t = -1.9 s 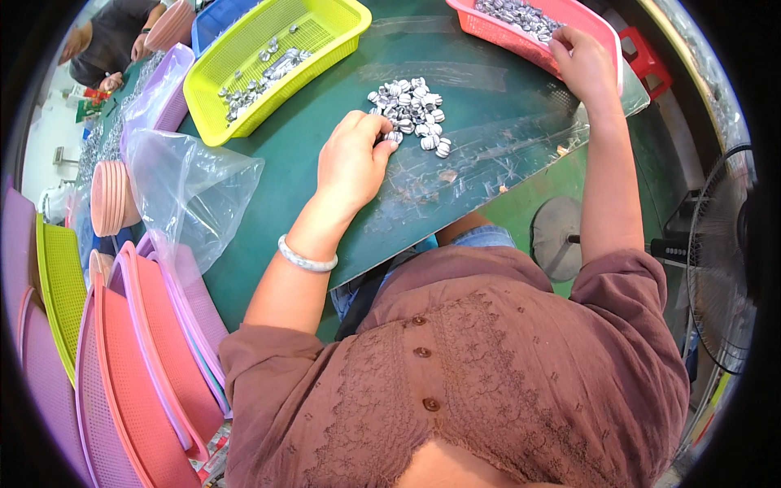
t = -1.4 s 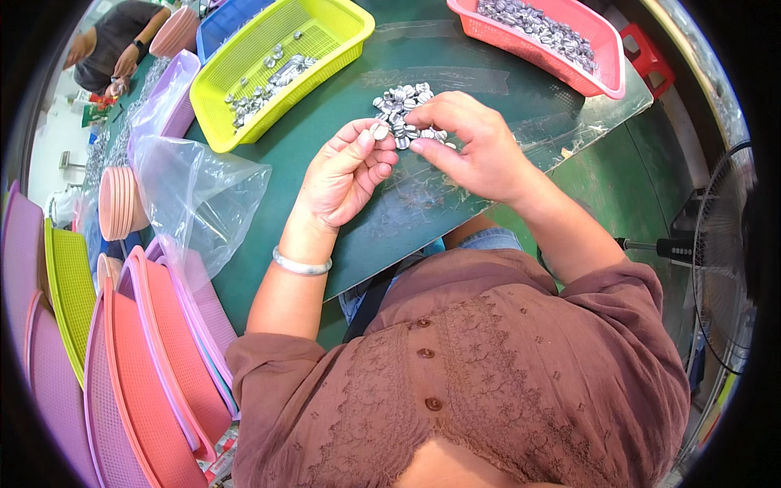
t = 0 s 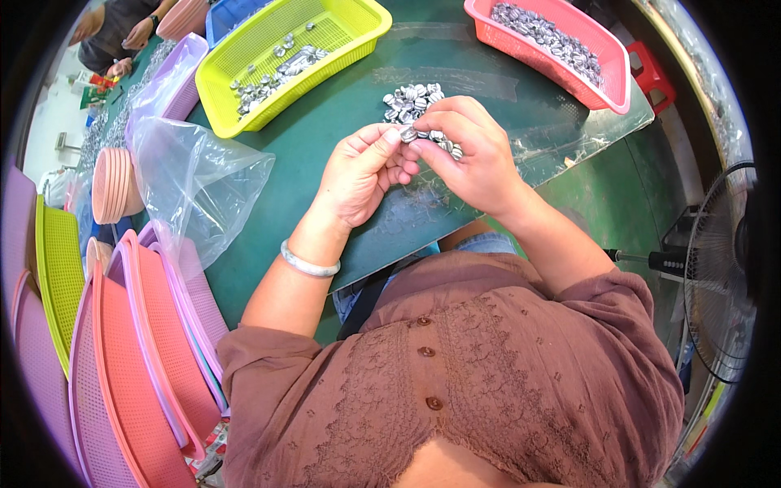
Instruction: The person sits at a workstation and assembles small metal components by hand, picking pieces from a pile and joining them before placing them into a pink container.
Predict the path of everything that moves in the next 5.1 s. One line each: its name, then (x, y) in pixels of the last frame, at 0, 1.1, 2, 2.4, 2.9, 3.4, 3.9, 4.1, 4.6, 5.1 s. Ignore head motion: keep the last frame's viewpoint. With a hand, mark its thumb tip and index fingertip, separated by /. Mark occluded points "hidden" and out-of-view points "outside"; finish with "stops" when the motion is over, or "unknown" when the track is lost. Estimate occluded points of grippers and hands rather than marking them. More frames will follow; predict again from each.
small ribbed metal component: (408, 134) (408, 140) (502, 53) hidden hidden hidden hidden hidden hidden hidden
small ribbed metal component: hidden hidden (411, 141) (409, 142) (421, 152) (427, 153) (428, 156) (429, 158) (422, 150) (407, 141)
left hand: (391, 130)/(406, 135) (395, 135)/(410, 137) (392, 137)/(397, 130) (404, 151)/(398, 144) (416, 159)/(416, 153) (417, 154)/(425, 150) (416, 154)/(424, 154) (418, 156)/(425, 157) (411, 147)/(419, 148) (397, 139)/(405, 139)
right hand: (423, 144)/(426, 129) (428, 152)/(427, 141) (510, 62)/(514, 52) (566, 49)/(572, 41) (435, 162)/(438, 145) (441, 163)/(446, 151) (440, 166)/(444, 157) (443, 168)/(445, 160) (436, 167)/(447, 154) (414, 155)/(425, 146)

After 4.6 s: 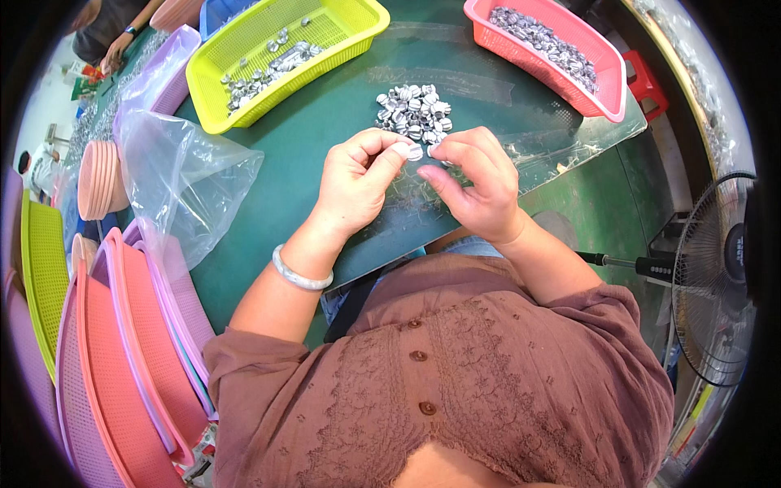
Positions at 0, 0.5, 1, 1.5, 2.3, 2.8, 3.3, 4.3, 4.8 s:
small ribbed metal component: (415, 152) (400, 143) (393, 140) (397, 139) (402, 140) stops
left hand: (404, 149)/(412, 150) (390, 140)/(398, 140) (382, 140)/(382, 141) (386, 139)/(389, 143) (391, 142)/(396, 147) (395, 143)/(396, 148) (396, 146)/(400, 151) (398, 145)/(405, 144) (399, 144)/(407, 143)
right hand: (429, 171)/(441, 158) (407, 157)/(419, 148) (400, 155)/(412, 144) (405, 151)/(412, 141) (411, 152)/(413, 136) (415, 150)/(414, 135) (418, 151)/(415, 134) stops

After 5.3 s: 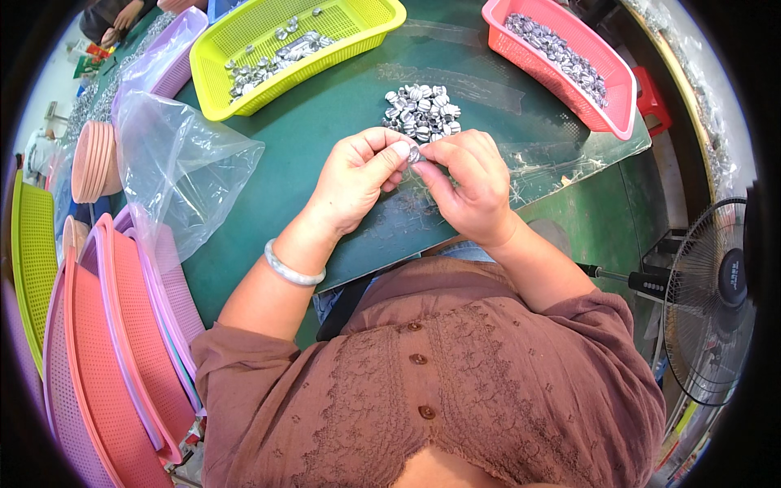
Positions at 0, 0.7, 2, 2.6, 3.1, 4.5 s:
small ribbed metal component: (414, 155) (410, 171) (420, 173) (421, 172) (427, 171) (434, 147)
left hand: (405, 145)/(412, 150) (405, 162)/(409, 169) (413, 164)/(418, 171) (413, 165)/(420, 169) (418, 167)/(422, 164) (414, 162)/(419, 149)
right hand: (422, 167)/(430, 154) (421, 195)/(422, 185) (430, 186)/(434, 177) (431, 183)/(436, 176) (436, 180)/(444, 171) (444, 157)/(444, 146)

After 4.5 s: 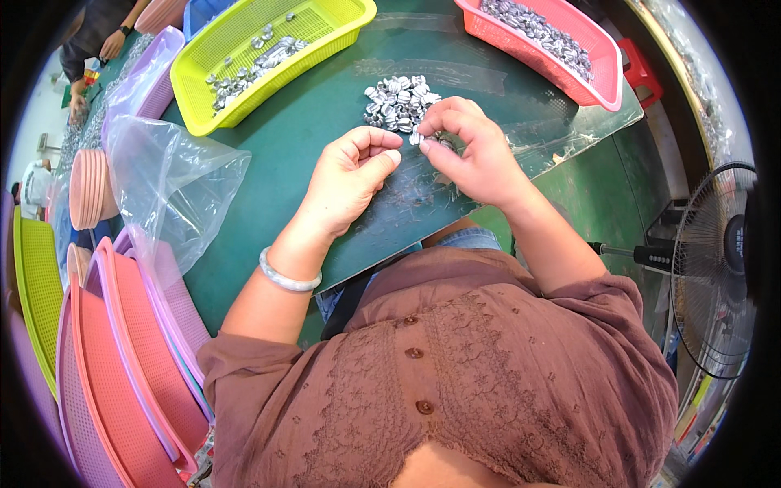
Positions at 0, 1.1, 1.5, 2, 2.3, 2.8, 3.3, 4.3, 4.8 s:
small ribbed metal component: (416, 138) (400, 144) (403, 144) hidden hidden hidden hidden hidden hidden
left hand: (398, 155)/(402, 142) (407, 159)/(390, 148) (404, 158)/(392, 150) (418, 162)/(425, 139) (420, 152)/(426, 139) (418, 135)/(414, 138) (415, 135)/(422, 150) (420, 137)/(428, 147) (423, 142)/(431, 146)
right hand: (428, 147)/(427, 135) (413, 151)/(401, 137) (414, 149)/(401, 135) (583, 35)/(588, 36) (567, 42)/(573, 35) (432, 155)/(438, 135) (435, 151)/(431, 133) (437, 157)/(437, 134) (440, 160)/(450, 146)

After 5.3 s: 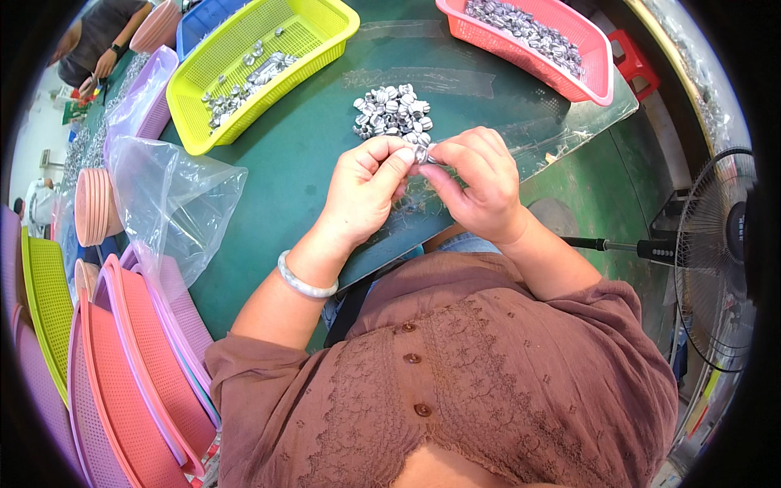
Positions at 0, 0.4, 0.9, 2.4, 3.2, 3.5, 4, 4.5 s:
small ribbed metal component: hidden hidden hidden hidden hidden hidden (422, 103) (407, 124)
left hand: (410, 151)/(418, 158) (410, 156)/(414, 160) (408, 153)/(415, 161) (406, 150)/(412, 164) (260, 73)/(279, 53) (254, 79)/(262, 72) (396, 125)/(395, 99) (406, 136)/(401, 123)
right hand: (430, 169)/(438, 156) (433, 166)/(439, 152) (432, 165)/(438, 151) (421, 171)/(426, 155) (552, 30)/(561, 28) (434, 112)/(418, 98) (431, 102)/(420, 102) (420, 118)/(405, 117)

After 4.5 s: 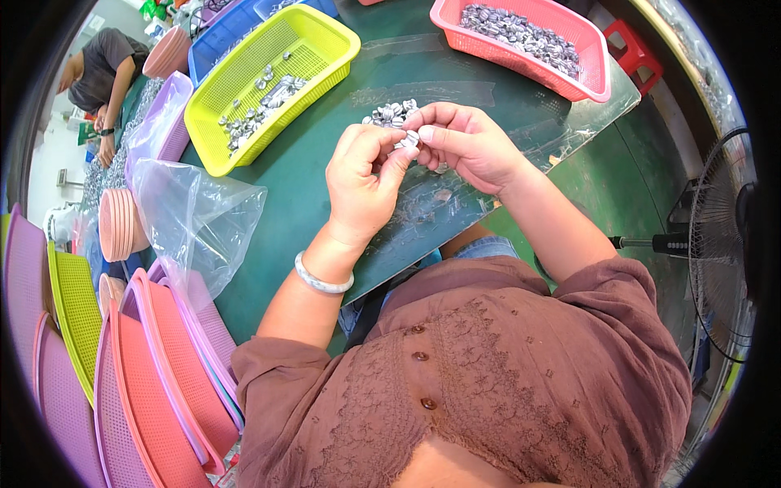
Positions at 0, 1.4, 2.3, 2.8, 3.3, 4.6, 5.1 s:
small ribbed metal component: (410, 139) (417, 149) (420, 157) (424, 156) stops
left hand: (410, 150)/(405, 138) (415, 161)/(410, 152) (418, 164)/(421, 148) (418, 163)/(420, 146) (419, 166)/(422, 148) stops
right hand: (422, 132)/(409, 132) (426, 141)/(417, 139) (429, 152)/(415, 148) (429, 159)/(421, 130) (430, 167)/(425, 128) (432, 175)/(432, 128) (433, 173)/(435, 128)

